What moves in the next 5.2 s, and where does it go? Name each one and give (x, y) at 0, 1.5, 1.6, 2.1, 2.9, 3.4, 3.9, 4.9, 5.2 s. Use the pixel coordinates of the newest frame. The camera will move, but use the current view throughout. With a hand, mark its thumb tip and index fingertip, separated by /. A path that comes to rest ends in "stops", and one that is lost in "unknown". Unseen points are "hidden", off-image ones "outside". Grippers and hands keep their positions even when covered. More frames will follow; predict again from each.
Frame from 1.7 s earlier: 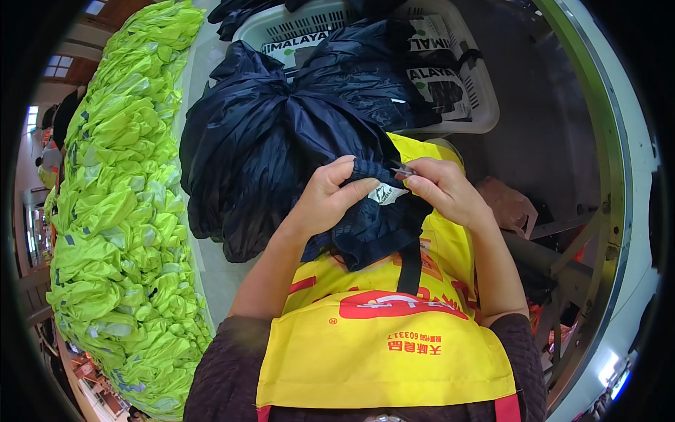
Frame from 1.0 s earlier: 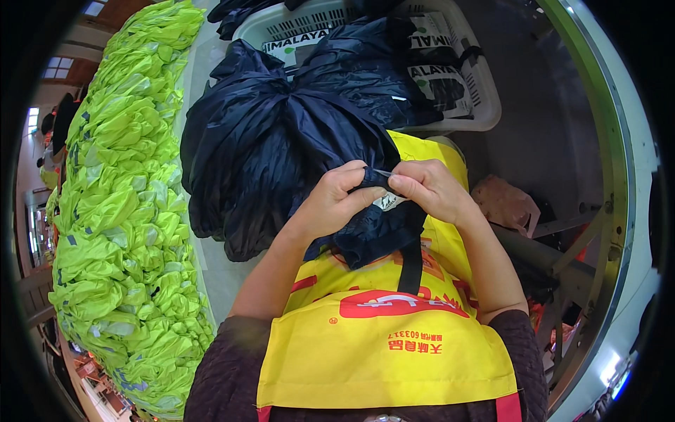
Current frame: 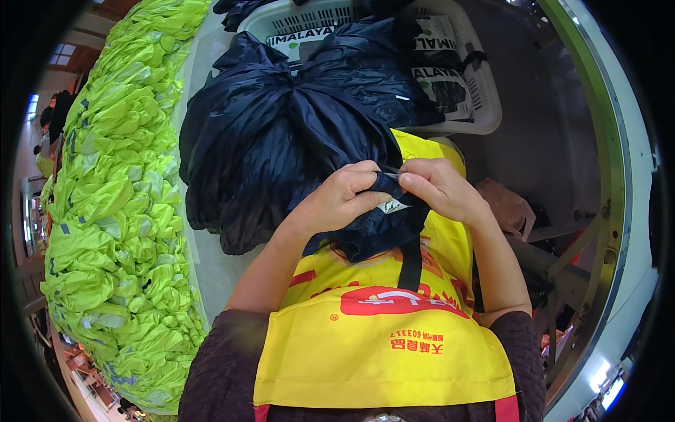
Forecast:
small metal thread snips: (391, 171) (362, 166) (397, 150) (384, 253) (387, 150) (379, 151) (368, 180) (451, 136) (395, 239)
navy elastic-waist pants: (350, 165) (354, 186) (353, 187) (331, 181) (345, 183) (347, 183) (352, 186) (381, 174) (383, 162)
left hand: (382, 199)/(388, 194) (353, 219)/(355, 205) (341, 215)/(340, 202) (304, 170)/(306, 146) (347, 164)/(367, 148) (345, 166)/(364, 147) (358, 174)/(369, 149) (353, 166)/(350, 159) (346, 140)/(344, 137)
right hand: (402, 177)/(404, 189) (355, 190)/(354, 177) (374, 160)/(376, 148) (369, 236)/(364, 228) (353, 168)/(347, 164) (386, 167)/(375, 176) (374, 193)/(382, 200) (428, 132)/(440, 130) (385, 239)/(392, 219)

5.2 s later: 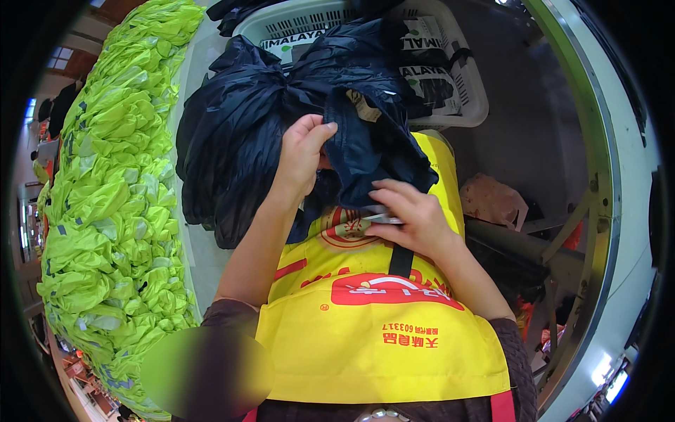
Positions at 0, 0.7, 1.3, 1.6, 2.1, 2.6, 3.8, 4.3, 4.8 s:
small metal thread snips: (384, 219) (419, 168) (451, 114) (428, 112) (449, 103) (403, 141) (384, 178) (467, 151) (404, 206)
navy elastic-waist pants: (369, 146) (378, 123) (364, 107) (355, 116) (355, 127) (354, 146) (366, 145) (372, 143) (360, 148)
left hand: (333, 126)/(332, 123) (366, 167)/(369, 126) (314, 137)/(337, 121) (324, 142)/(350, 126) (320, 147)/(349, 130) (348, 147)/(352, 154) (369, 167)/(370, 166) (334, 155)/(323, 140) (356, 204)/(369, 192)
right hand: (374, 221)/(380, 200) (411, 167)/(419, 159) (434, 111)/(442, 118) (416, 112)/(420, 106) (419, 107)/(416, 111) (384, 153)/(388, 158) (388, 188)/(402, 189) (451, 147)/(464, 164) (389, 224)/(397, 196)

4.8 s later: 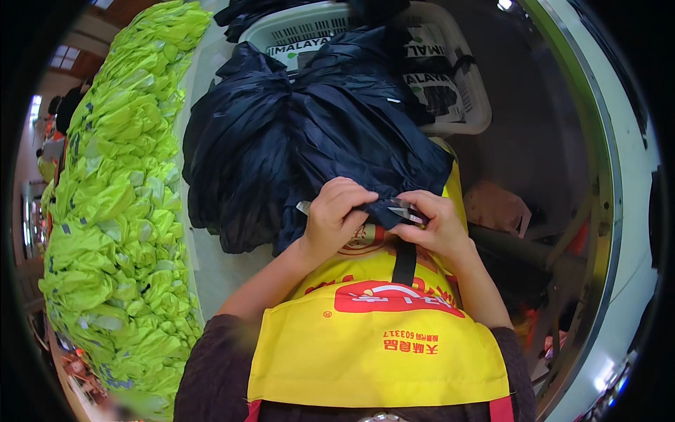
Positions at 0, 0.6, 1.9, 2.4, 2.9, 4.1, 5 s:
small metal thread snips: (407, 213) (444, 152) (433, 184) (431, 188) (423, 139) (434, 195) (475, 76)
navy elastic-waist pants: (364, 156) (371, 170) (364, 173) (365, 177) (368, 174) (360, 165) (381, 101)
left hand: (360, 211)/(372, 200) (363, 104)/(358, 118) (335, 111)/(345, 118) (359, 130)/(358, 124) (350, 118)/(349, 120) (252, 141)/(259, 143) (348, 87)/(352, 95)
right hand: (392, 231)/(400, 204) (427, 162)/(444, 157) (421, 191)/(433, 185) (420, 194)/(432, 188) (419, 147)/(429, 149) (415, 221)/(423, 191) (455, 74)/(456, 81)

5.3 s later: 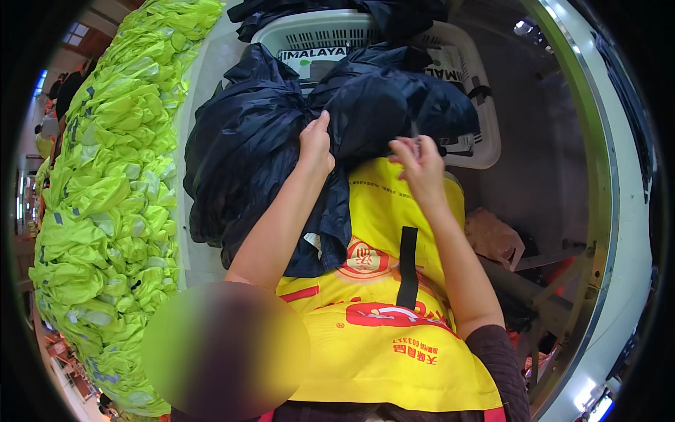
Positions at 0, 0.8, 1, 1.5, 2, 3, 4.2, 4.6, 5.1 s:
small metal thread snips: (416, 141) (396, 122) (397, 124) (398, 123) (398, 142) (435, 166) (468, 164) (432, 152) (444, 134)
navy elastic-waist pants: (380, 111) (330, 119) (326, 120) (339, 115) (226, 153) (232, 160) stops
navy elastic-waist pants: (369, 60) (369, 60) (369, 60) (369, 60) (369, 60) (371, 107) (390, 109) (361, 160) (370, 155)
left hand: (326, 110)/(336, 113) (273, 116)/(278, 124) (274, 113)/(280, 122) (362, 138)/(340, 130) (234, 199)/(234, 195) (347, 81)/(341, 70) (342, 118)/(346, 115) (328, 203)/(330, 184) (331, 158)/(337, 147)
right hand: (396, 140)/(404, 144) (375, 128)/(382, 128) (377, 128)/(381, 127) (380, 125)/(382, 124) (382, 145)/(377, 134) (421, 167)/(412, 160) (452, 156)/(446, 149) (423, 154)/(408, 144) (422, 142)/(420, 131)

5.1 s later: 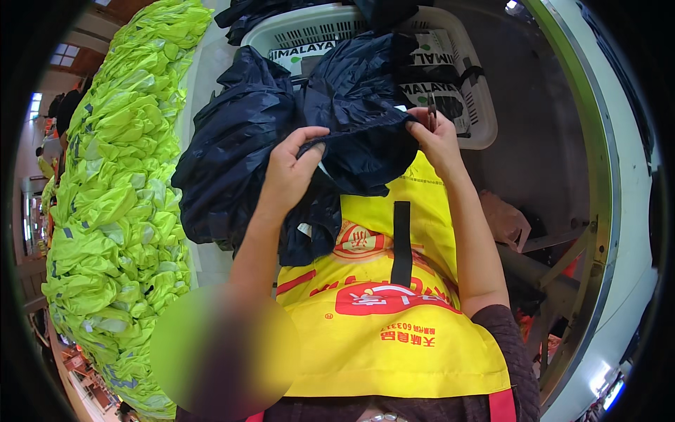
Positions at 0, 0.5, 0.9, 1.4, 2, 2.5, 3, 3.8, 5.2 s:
small metal thread snips: (431, 116) (422, 159) (466, 149) (435, 143) (404, 187) (410, 176) (398, 173) (366, 141) (430, 133)
navy elastic-waist pants: (359, 142) (352, 160) (376, 165) (365, 178) (357, 183) (341, 192) (342, 190) (341, 189) (350, 188)
left hand: (318, 148)/(324, 137) (330, 174)/(340, 174) (386, 176)/(401, 174) (340, 203)/(361, 188) (336, 220)/(339, 208) (323, 209)/(333, 212) (374, 220)/(366, 221) (371, 202)/(371, 191) (367, 197)/(366, 194)
right hand: (409, 125)/(407, 115) (405, 170)/(410, 142) (440, 154)/(437, 156) (421, 151)/(418, 158) (389, 195)/(396, 185) (386, 186)/(389, 182) (379, 183)/(384, 177) (353, 153)/(349, 163) (433, 136)/(408, 145)

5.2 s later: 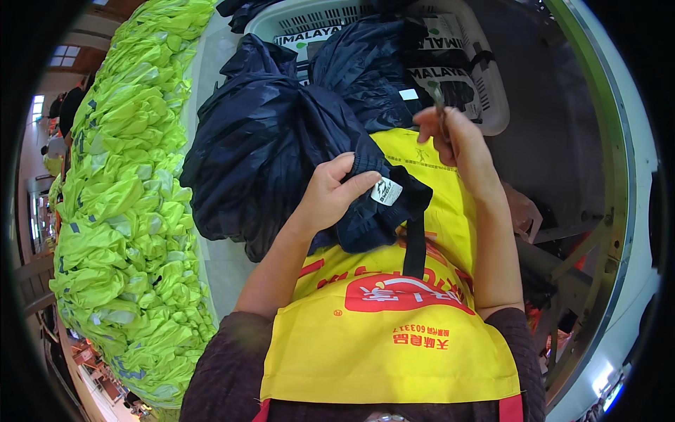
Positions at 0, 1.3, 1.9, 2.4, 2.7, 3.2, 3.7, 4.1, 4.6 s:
small metal thread snips: (441, 114) (375, 177) (400, 169) (410, 149) (410, 145) (378, 182) (368, 185) (404, 141) (396, 198)
navy elastic-waist pants: (356, 171) (351, 168) (356, 173) (361, 175) (358, 174) (348, 173) (348, 176) (356, 179) (317, 180)
left hand: (375, 181)/(374, 178) (373, 198)/(377, 189) (373, 199)/(375, 191) (370, 200)/(372, 194) (365, 201)/(366, 196) (360, 205)/(366, 195) (362, 211)/(370, 202) (358, 215)/(360, 205) (267, 161)/(266, 149)
right hand: (444, 116)/(418, 126) (388, 183)/(388, 185) (380, 175)/(379, 169) (399, 161)/(399, 171) (385, 156)/(391, 162) (391, 189)/(389, 201) (380, 192)/(388, 205) (382, 167)/(385, 157) (379, 201)/(383, 184)

